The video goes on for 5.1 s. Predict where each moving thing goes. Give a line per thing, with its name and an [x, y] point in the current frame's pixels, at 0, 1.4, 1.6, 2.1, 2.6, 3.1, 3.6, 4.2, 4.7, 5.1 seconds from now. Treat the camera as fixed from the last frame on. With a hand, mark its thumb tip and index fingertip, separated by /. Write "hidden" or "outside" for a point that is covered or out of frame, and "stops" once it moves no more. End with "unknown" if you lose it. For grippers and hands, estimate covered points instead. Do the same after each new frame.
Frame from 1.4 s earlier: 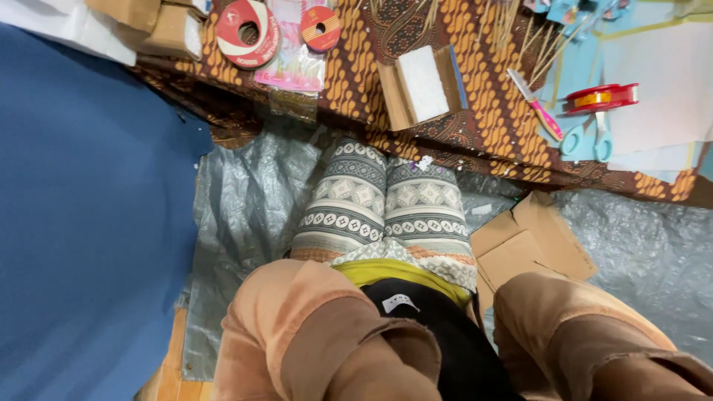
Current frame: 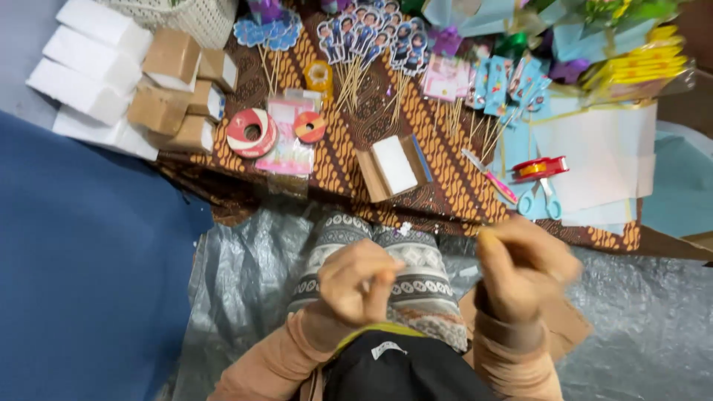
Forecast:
white foam block: [393, 165] [404, 172] [404, 170] [404, 171] [397, 176] [397, 177] [396, 181] [393, 186] [390, 179] [390, 176]
left hand: [391, 270]/[400, 264] [370, 195]/[376, 191] [373, 196]/[377, 192] [379, 197]/[379, 192] [379, 169]/[358, 143] [376, 176]/[369, 156] [392, 175]/[396, 154] [377, 178]/[394, 161] [374, 174]/[392, 159] [373, 172]/[389, 159]
right hand: [478, 230]/[480, 234] [415, 200]/[428, 166] [418, 202]/[425, 183] [424, 170]/[437, 146] [402, 202]/[431, 172] [425, 200]/[432, 157] [398, 201]/[411, 195] [404, 199]/[409, 194] [401, 192]/[407, 176] [402, 191]/[406, 171]

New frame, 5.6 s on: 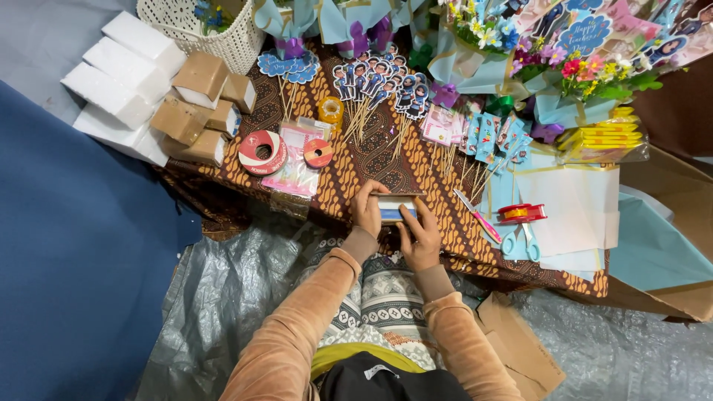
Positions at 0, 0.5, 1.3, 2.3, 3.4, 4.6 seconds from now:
left hand: [375, 201]/[387, 195] [382, 213]/[384, 187] [376, 209]/[370, 185] [381, 218]/[379, 212] [378, 219]/[385, 204] [369, 238]/[386, 224]
right hand: [401, 221]/[402, 207] [395, 220]/[410, 208] [395, 226]/[408, 197] [414, 209]/[408, 194] [422, 187]/[422, 193] [402, 218]/[410, 196]

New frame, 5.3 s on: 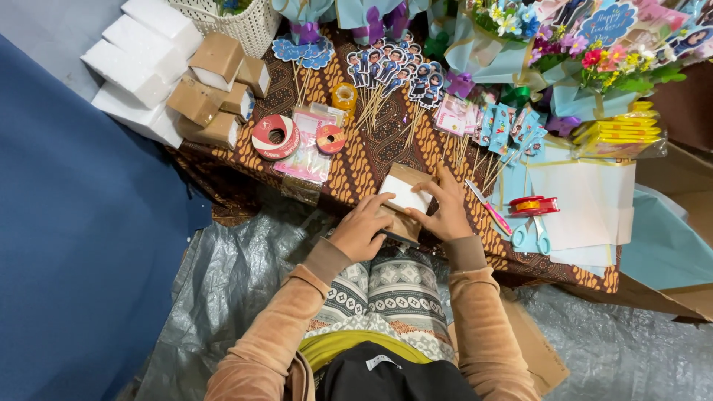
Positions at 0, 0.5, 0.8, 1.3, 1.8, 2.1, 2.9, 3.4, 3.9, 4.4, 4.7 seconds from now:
folded brown cardboard piece with blue edge: [404, 204] [404, 212] [403, 215] [404, 220] [406, 217] [406, 219] [408, 220] [418, 206] [435, 204] [429, 192] [425, 193]
left hand: [385, 236]/[385, 232] [395, 229]/[392, 219] [395, 213]/[384, 185] [394, 215]/[400, 183] [394, 214]/[396, 185] [396, 212]/[396, 182] [401, 212]/[398, 174] [400, 206]/[375, 191] [419, 235]/[394, 215] [414, 236]/[411, 224] [408, 236]/[405, 232]
right hand: [405, 211]/[414, 191] [408, 210]/[415, 181] [412, 205]/[414, 183] [434, 193]/[416, 179] [434, 189]/[423, 182] [440, 189]/[425, 181] [413, 210]/[424, 177] [441, 214]/[439, 211] [413, 216]/[420, 198] [431, 205]/[424, 197] [423, 210]/[418, 196]

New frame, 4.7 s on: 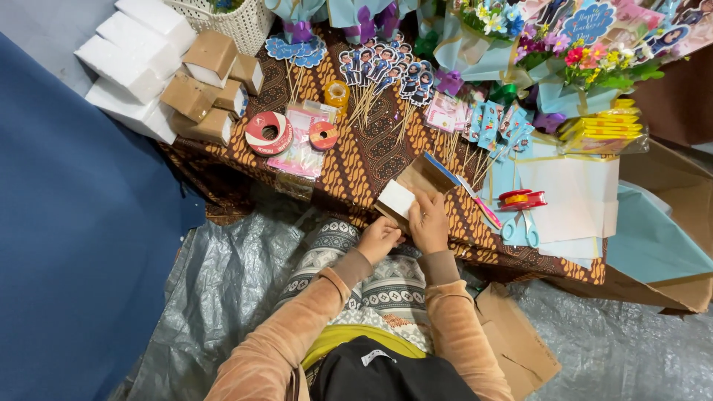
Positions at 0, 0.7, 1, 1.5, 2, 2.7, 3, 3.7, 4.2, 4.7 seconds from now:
white foam block: [399, 199] [425, 193] [424, 193] [391, 194] [392, 184] [405, 200] [406, 200] [405, 204] [410, 205] [407, 195]
folded brown cardboard piece with blue edge: [417, 187] [418, 191] [419, 183] [409, 181] [408, 177] [410, 179] [410, 179] [408, 182] [410, 180] [404, 167]
left hand: [401, 230]/[398, 226] [384, 184]/[395, 186] [417, 193]/[394, 146] [385, 162]/[407, 143] [374, 189]/[385, 165] [393, 200]/[408, 187] [393, 202]/[409, 188] [404, 224]/[409, 191] [400, 218]/[412, 192] [399, 211]/[407, 185]
right hand: [415, 203]/[410, 190] [433, 200]/[440, 194] [426, 201]/[435, 207] [426, 214]/[440, 196] [421, 217]/[422, 208] [416, 215]/[420, 214] [415, 215]/[419, 215] [416, 216]/[421, 191] [418, 165]/[427, 165] [412, 156]/[417, 145]

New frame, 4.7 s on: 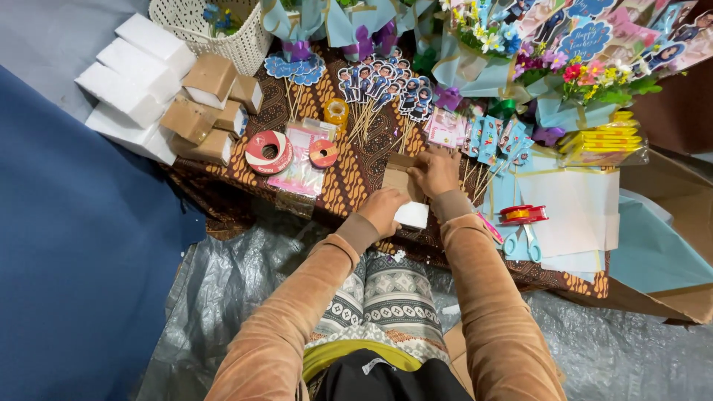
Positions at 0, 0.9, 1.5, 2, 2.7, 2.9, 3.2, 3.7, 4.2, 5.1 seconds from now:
white foam block: [408, 214] [402, 215] [397, 217] [402, 218] [399, 218] [398, 214] [402, 208] [401, 200] [407, 200] [406, 188]
left hand: [400, 230]/[407, 203] [401, 229]/[407, 205] [389, 230]/[399, 205] [389, 226]/[400, 206] [389, 228]/[399, 209] [389, 223]/[397, 206] [396, 213]/[399, 204] [394, 199]/[397, 189] [399, 208]/[399, 200] [402, 193]/[400, 184]
right hand: [411, 174]/[417, 164] [402, 229]/[404, 213] [402, 231]/[405, 215] [408, 240]/[411, 215] [404, 240]/[410, 220] [408, 236]/[409, 217] [412, 229]/[414, 208] [416, 219]/[414, 198] [415, 216]/[412, 195] [416, 199]/[416, 186]

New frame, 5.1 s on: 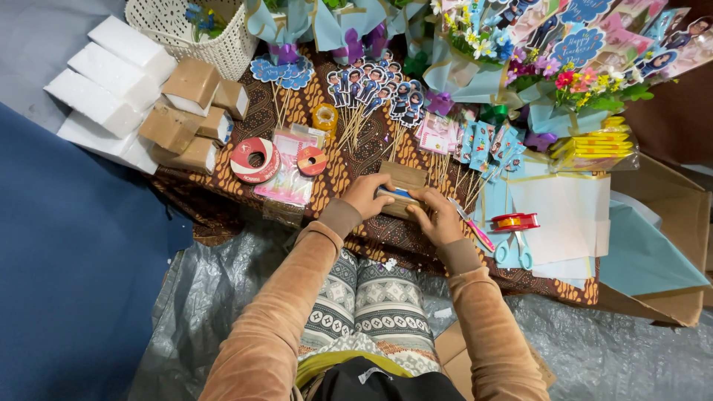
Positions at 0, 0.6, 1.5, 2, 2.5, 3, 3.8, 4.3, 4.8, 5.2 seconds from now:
white foam block: [397, 195] hidden hidden hidden hidden hidden [374, 298] [377, 291] [382, 286] [369, 278]
folded brown cardboard piece with blue edge: [400, 189] [403, 187] [402, 186] [405, 193] [404, 198] [398, 234] [398, 319] [401, 313] [409, 302] [396, 296]
left hand: [393, 200]/[391, 190] [394, 188]/[390, 184] [391, 182]/[391, 179] [394, 183]/[392, 180] [395, 188]/[390, 183] [394, 229]/[387, 213] [405, 318]/[397, 289] [405, 304]/[394, 276] [412, 302]/[384, 257] [398, 293]/[376, 263]
right hand: [407, 207]/[407, 193] [411, 194]/[409, 183] [411, 192]/[411, 161] [405, 194]/[414, 183] [407, 196]/[415, 187] [405, 243]/[412, 233] [399, 340]/[421, 323] [402, 310]/[407, 317] [411, 295]/[403, 282] [401, 295]/[399, 285]

